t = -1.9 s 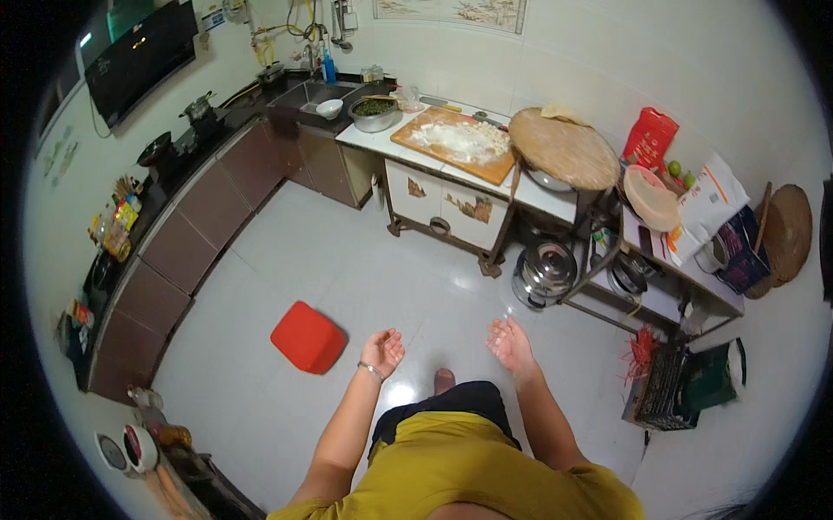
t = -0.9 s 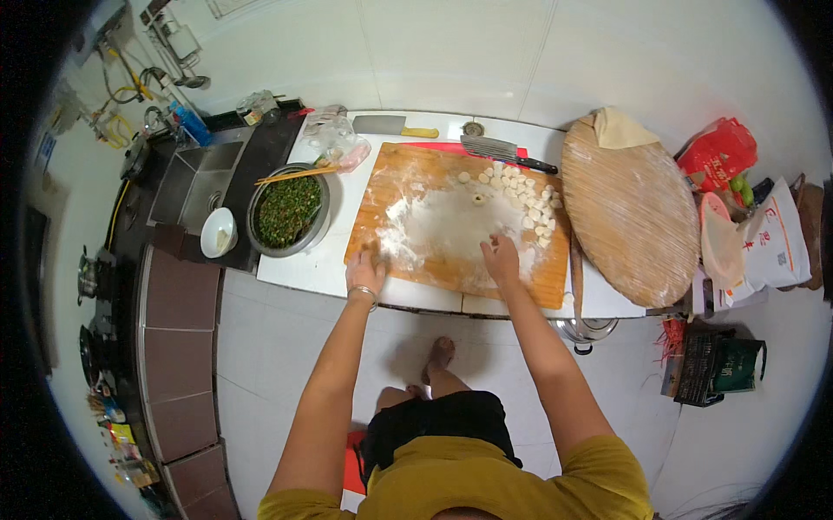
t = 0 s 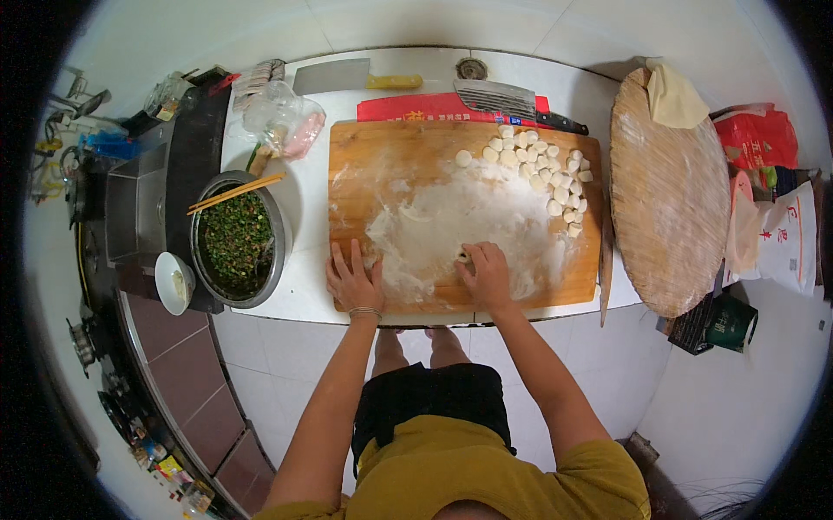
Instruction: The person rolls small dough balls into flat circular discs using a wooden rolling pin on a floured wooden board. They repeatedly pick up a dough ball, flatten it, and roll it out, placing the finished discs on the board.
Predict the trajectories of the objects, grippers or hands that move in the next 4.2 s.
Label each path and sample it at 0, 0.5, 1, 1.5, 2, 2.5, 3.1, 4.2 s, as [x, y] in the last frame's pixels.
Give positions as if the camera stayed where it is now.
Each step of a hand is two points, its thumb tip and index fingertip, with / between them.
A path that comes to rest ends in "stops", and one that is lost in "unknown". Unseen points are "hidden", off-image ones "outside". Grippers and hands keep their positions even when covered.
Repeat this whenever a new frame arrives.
wooden rolling pin: [607, 260] [607, 260] [607, 260] [607, 260] [606, 251] [509, 294] [451, 267] [451, 236]
white dough piece: [463, 159] [463, 159] [455, 160] [459, 221] stops
left hand: [377, 263]/[355, 241] [372, 263]/[351, 244] [377, 264]/[355, 246] [377, 265]/[355, 247] [371, 256]/[350, 238] [386, 260]/[367, 236] [408, 255]/[397, 226] [442, 267]/[421, 248]
right hand: [459, 266]/[466, 247] [432, 229]/[467, 196] [460, 173]/[463, 154] [551, 244]/[560, 232] [604, 279]/[614, 267] [531, 310]/[529, 294] [473, 252]/[492, 219] [482, 269]/[492, 251]

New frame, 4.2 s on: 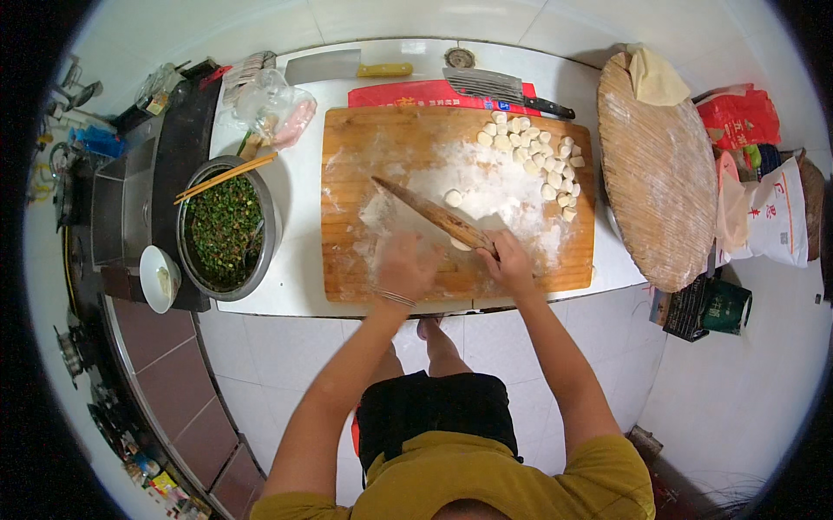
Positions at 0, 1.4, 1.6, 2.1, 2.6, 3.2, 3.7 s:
wooden rolling pin: [445, 220] [500, 222] [501, 225] [488, 220] [483, 213] [458, 179] [477, 197]
dough piece with dark specks: [461, 243] [488, 233] [483, 247] [440, 230] [399, 213] [433, 234] [433, 234]
left hand: [438, 251]/[416, 232] [487, 240]/[484, 211] [492, 241]/[485, 238] [419, 221]/[412, 207] [389, 210]/[390, 195] [410, 246]/[410, 224] [426, 212]/[429, 179]
right hand: [479, 252]/[487, 234] [516, 245]/[491, 262] [516, 244]/[491, 263] [505, 240]/[482, 258] [485, 246]/[478, 256] [478, 216]/[490, 208] [488, 242]/[497, 232]

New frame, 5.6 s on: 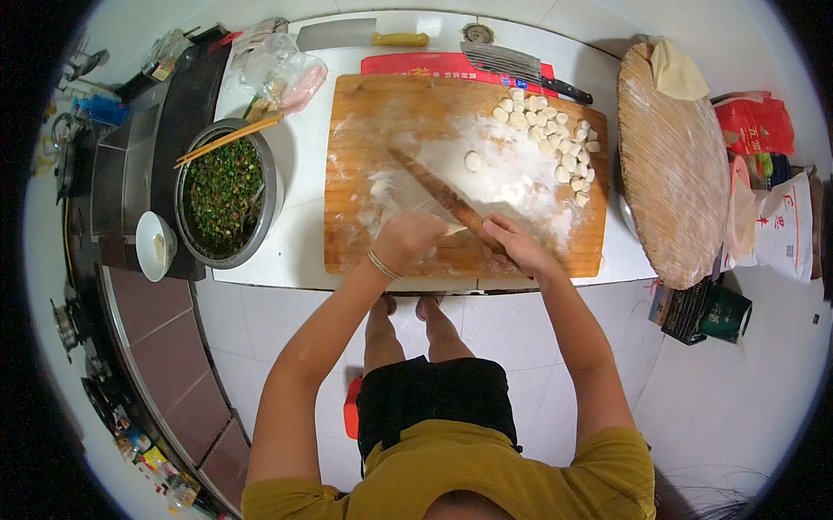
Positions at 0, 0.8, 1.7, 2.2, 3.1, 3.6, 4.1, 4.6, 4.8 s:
wooden rolling pin: [456, 207] [438, 224] [436, 215] [496, 176] [509, 180] [454, 228] [449, 210] [450, 204] [459, 185]
dough piece with dark specks: [452, 229] [437, 205] [440, 211] [441, 214] [403, 135] stops
white dough piece: [474, 161] [474, 161] [474, 161] [474, 161] [474, 161] [474, 161] [474, 161] [474, 161] [451, 224]
left hand: [438, 236]/[438, 223] [404, 230]/[389, 191] [390, 220]/[375, 181] [434, 206]/[429, 192] [474, 190]/[476, 175] [412, 226]/[399, 190] [411, 220]/[396, 179] [422, 213]/[405, 180] [447, 226]/[440, 200]
right hand: [483, 225]/[478, 228] [475, 216]/[480, 177] [474, 234]/[476, 214] [514, 235]/[527, 225] [526, 240]/[537, 236] [496, 241]/[496, 216] [478, 210]/[485, 172] [482, 235]/[488, 221] [490, 235]/[490, 234]

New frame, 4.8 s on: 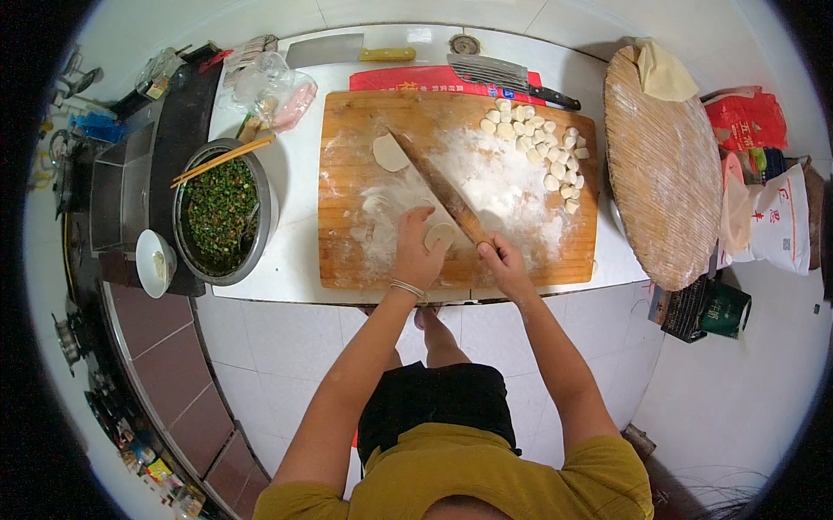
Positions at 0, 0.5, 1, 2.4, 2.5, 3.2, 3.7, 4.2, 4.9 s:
wooden rolling pin: [448, 198] [446, 248] [434, 220] [445, 189] [467, 184] [469, 188] [462, 205] [462, 202] [534, 193]
white dough piece: [439, 238] [440, 234] [440, 234] [440, 223] [443, 221] [462, 208] [474, 199] [485, 217] [427, 116]
left hand: [438, 238]/[429, 214] [403, 246]/[391, 216] [396, 213]/[381, 179] [446, 225]/[424, 198] [464, 229]/[451, 196] [446, 195]/[433, 154] [442, 208]/[433, 170] [479, 220]/[488, 199] [474, 138]/[481, 124]
right hand: [480, 246]/[480, 244] [483, 251]/[484, 227] [464, 211]/[471, 176] [481, 229]/[480, 224] [492, 225]/[492, 221] [496, 182]/[511, 148] [501, 198]/[512, 170] [502, 227]/[506, 217] [554, 230]/[539, 245]

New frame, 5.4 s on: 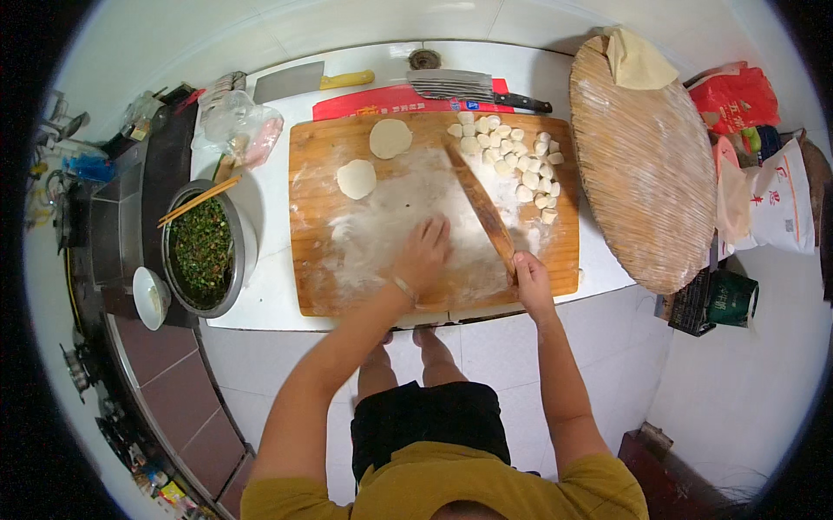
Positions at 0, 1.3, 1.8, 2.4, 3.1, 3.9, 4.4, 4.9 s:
wooden rolling pin: [485, 212] [427, 222] [414, 218] [434, 204] [471, 203] [415, 245] [412, 213] [430, 206]
white dough piece: [449, 142] [449, 142] [447, 182] [444, 230] [431, 227] [417, 224] stops
left hand: [446, 244]/[446, 218] [389, 217]/[370, 183] [393, 236]/[373, 211] [429, 230]/[429, 225] [412, 237]/[409, 213] [380, 245]/[361, 207] [377, 220]/[360, 183] [394, 232]/[386, 199]
right hand: [514, 254]/[507, 265] [459, 209]/[466, 174] [453, 256]/[459, 248] [466, 252]/[454, 263] [488, 251]/[503, 244] [445, 236]/[451, 198] [445, 198]/[455, 164] [464, 237]/[477, 229]

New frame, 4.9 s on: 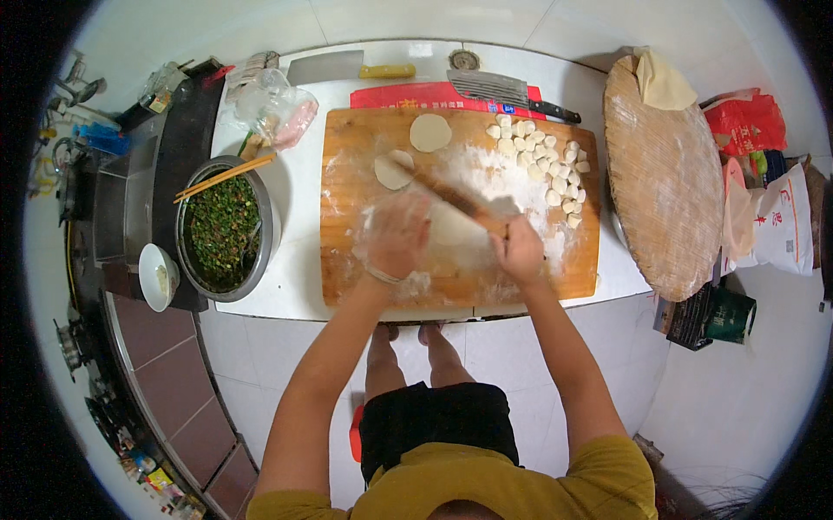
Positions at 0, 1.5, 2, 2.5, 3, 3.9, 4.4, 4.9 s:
wooden rolling pin: [462, 203] [454, 251] [455, 216] [525, 192] [540, 205] [504, 216] stops
white dough piece: [449, 219] [449, 219] [473, 238] [489, 187] [481, 169] [466, 135] stops
left hand: [428, 225]/[425, 192] [411, 261]/[403, 222] [460, 237]/[451, 212] [483, 179]/[475, 175] [486, 134]/[487, 121] [472, 209]/[467, 181] [448, 248]/[447, 233] [475, 225]/[457, 186]
right hand: [492, 236]/[506, 229] [479, 267]/[488, 225] [490, 261]/[483, 261] [527, 244]/[546, 238] [542, 259]/[558, 256] [514, 272]/[532, 265] [507, 271]/[524, 266] [513, 273]/[530, 268]

